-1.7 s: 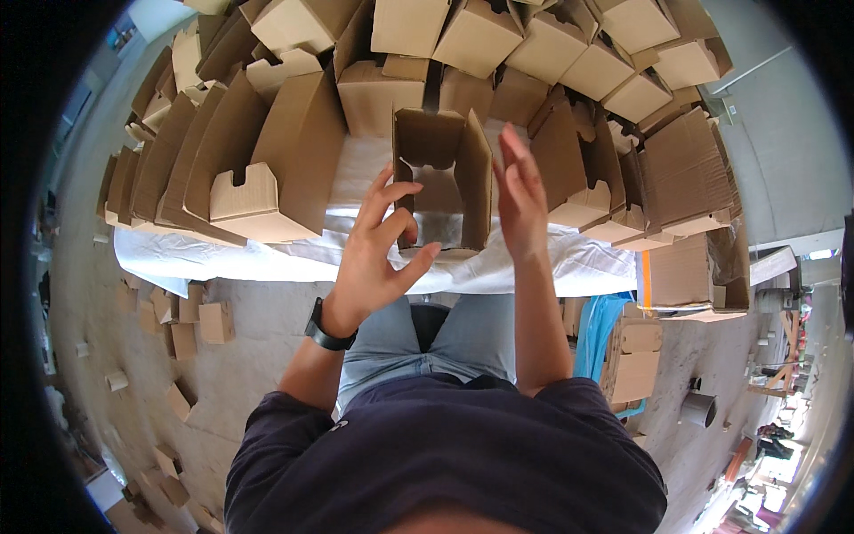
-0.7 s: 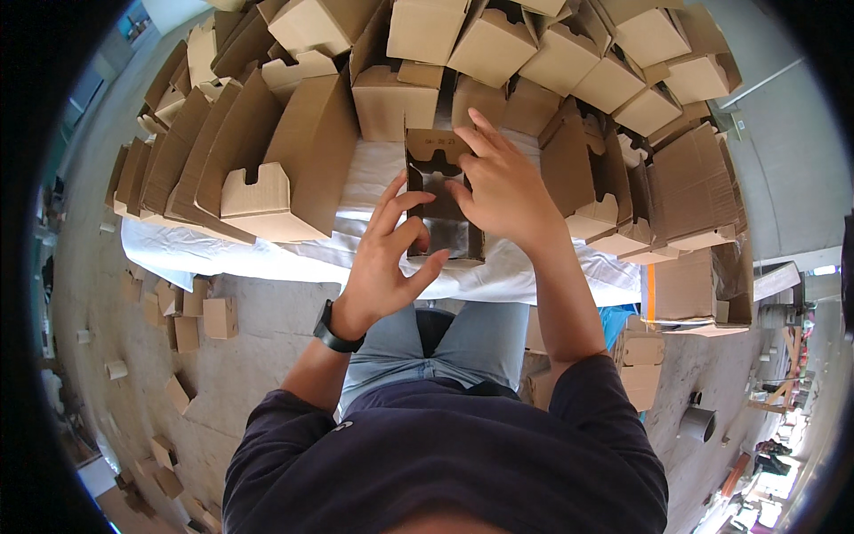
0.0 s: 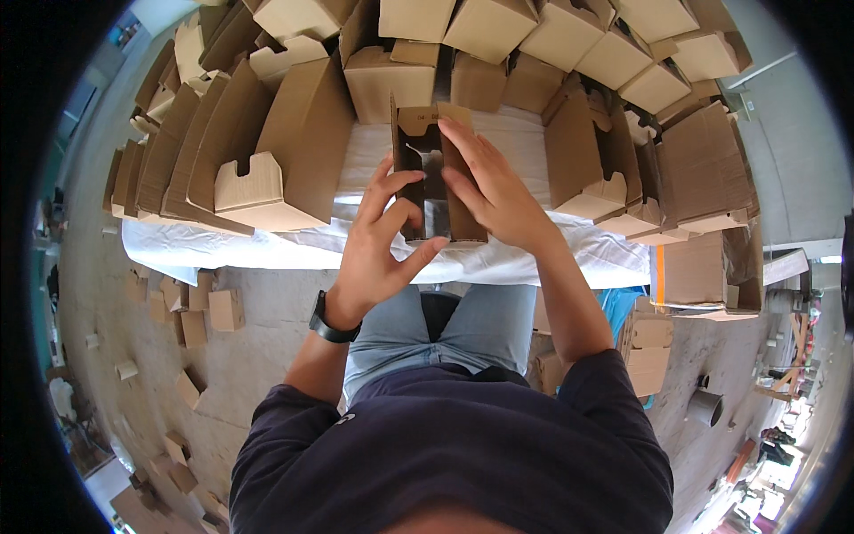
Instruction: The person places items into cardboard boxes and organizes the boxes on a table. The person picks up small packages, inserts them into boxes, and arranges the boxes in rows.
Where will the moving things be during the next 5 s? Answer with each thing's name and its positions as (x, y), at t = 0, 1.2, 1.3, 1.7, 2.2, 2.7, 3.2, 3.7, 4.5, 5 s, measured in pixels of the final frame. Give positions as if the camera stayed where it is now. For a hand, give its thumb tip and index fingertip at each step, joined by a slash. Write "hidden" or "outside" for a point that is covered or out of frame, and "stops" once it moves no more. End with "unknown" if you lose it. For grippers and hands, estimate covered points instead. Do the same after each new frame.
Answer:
small brown cardboard box: (438, 176) (447, 181) (447, 180) (454, 180) (453, 179) (433, 181) (412, 181) (422, 164) (423, 189) (451, 173)
left hand: (441, 241)/(412, 233) (439, 233)/(380, 177) (438, 228)/(384, 177) (437, 221)/(416, 174) (436, 221)/(435, 177) (457, 252)/(430, 185) (424, 253)/(383, 185) (403, 235)/(399, 208) (399, 239)/(348, 152) (374, 185)/(428, 181)
right hand: (441, 184)/(443, 132) (466, 219)/(474, 198) (468, 213)/(480, 193) (475, 209)/(496, 174) (472, 210)/(493, 174) (460, 205)/(476, 168) (468, 220)/(457, 212) (470, 231)/(474, 199) (488, 234)/(473, 205) (544, 205)/(534, 145)

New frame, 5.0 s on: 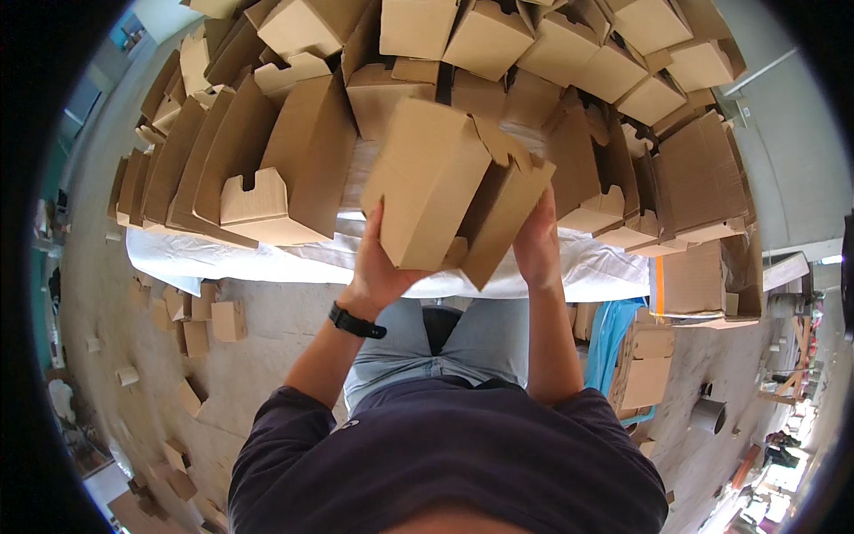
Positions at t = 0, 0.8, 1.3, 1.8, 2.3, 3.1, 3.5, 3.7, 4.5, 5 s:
small brown cardboard box: (451, 190) (471, 192) (478, 193) (464, 194) (462, 194) (465, 198) (472, 195) (485, 128) (454, 161) (448, 165)
left hand: (376, 201)/(429, 197) (466, 165)/(439, 107) (483, 201)/(466, 143) (470, 206)/(461, 148) (461, 198)/(460, 147) (455, 183)/(426, 134) (468, 178)/(437, 140) (470, 226)/(464, 162) (447, 193)/(418, 160) (443, 197)/(420, 166)
right hand: (541, 221)/(531, 160) (501, 190)/(503, 135) (519, 158)/(512, 136) (472, 173)/(493, 138) (475, 173)/(488, 140) (486, 186)/(503, 149) (489, 195)/(516, 150) (519, 226)/(539, 160) (474, 180)/(489, 149) (469, 182)/(480, 151)

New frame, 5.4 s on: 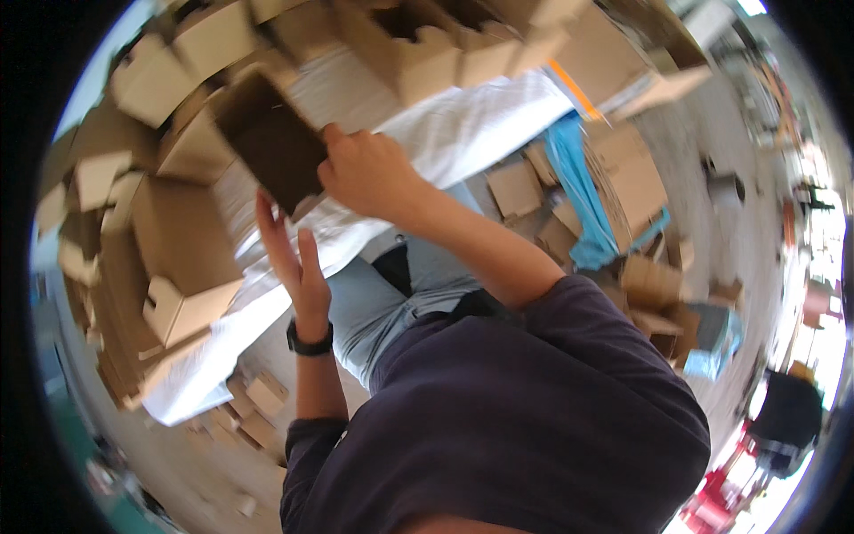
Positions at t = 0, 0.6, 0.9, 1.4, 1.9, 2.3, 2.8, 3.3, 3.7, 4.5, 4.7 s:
small brown cardboard box: (271, 142) (560, 262) (526, 274) (526, 270) (526, 270) (526, 270) (526, 270) (526, 270) (526, 270) hidden hidden
brown fold-up cardboard box blank: (624, 174) (624, 174) (624, 174) (624, 174) (624, 174) (627, 176) (637, 173) (636, 179) (712, 198) (277, 200) (282, 203)
left hand: (307, 227)/(263, 196) (410, 197)/(395, 154) (384, 200)/(368, 153) unknown
right hand: (329, 161)/(341, 144) (556, 297)/(559, 293) (516, 295)/(516, 295) (516, 290)/(515, 289) (609, 211)/(636, 198) (616, 222)/(623, 210) (653, 225)/(657, 210) (637, 220)/(638, 209) (678, 245)/(685, 240) (378, 205)/(349, 196) (384, 217)/(358, 209)

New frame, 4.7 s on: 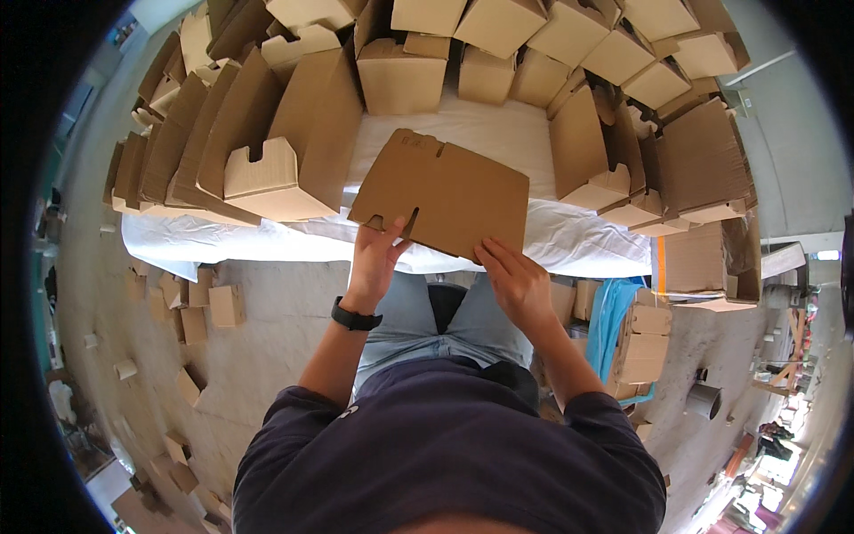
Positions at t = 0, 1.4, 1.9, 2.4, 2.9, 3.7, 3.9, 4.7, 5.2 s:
brown fold-up cardboard box blank: (443, 195) (439, 146) (476, 146) (495, 140) (477, 136) (464, 162) (465, 161) (480, 148) (479, 150)
left hand: (397, 218)/(399, 202) (447, 166)/(407, 115) (445, 152)/(418, 93) (409, 118)/(443, 87) (395, 98)/(412, 84) (408, 122)/(420, 96) (401, 125)/(416, 97) (434, 160)/(432, 97) (429, 153)/(441, 95)
right hand: (496, 267)/(485, 247) (482, 157)/(489, 154) (512, 136)/(519, 126) (582, 136)/(589, 121) (558, 121)/(560, 107) (506, 167)/(542, 127) (533, 160)/(542, 131) (539, 113)/(539, 97) (540, 122)/(538, 72)

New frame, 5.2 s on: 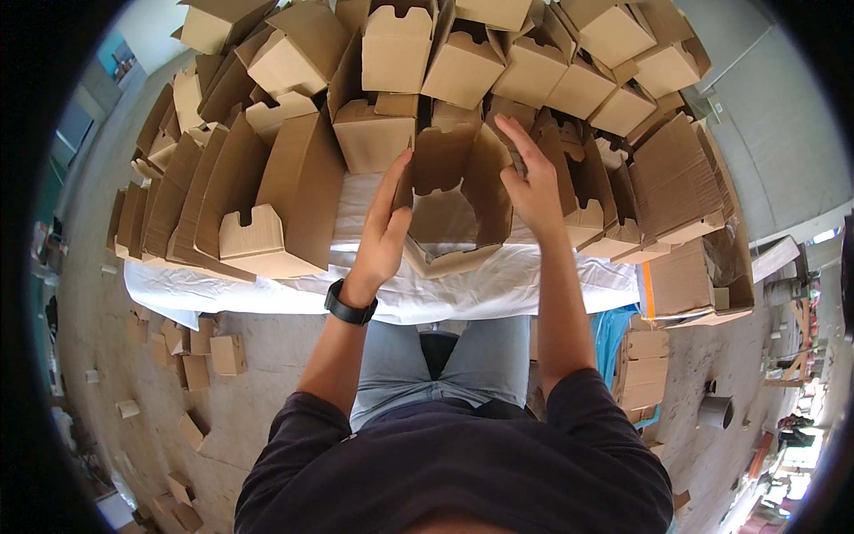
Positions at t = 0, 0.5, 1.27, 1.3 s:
right hand: (508, 169)/(501, 121) (513, 168)/(470, 137) (462, 185)/(464, 149) (462, 186)/(464, 150)

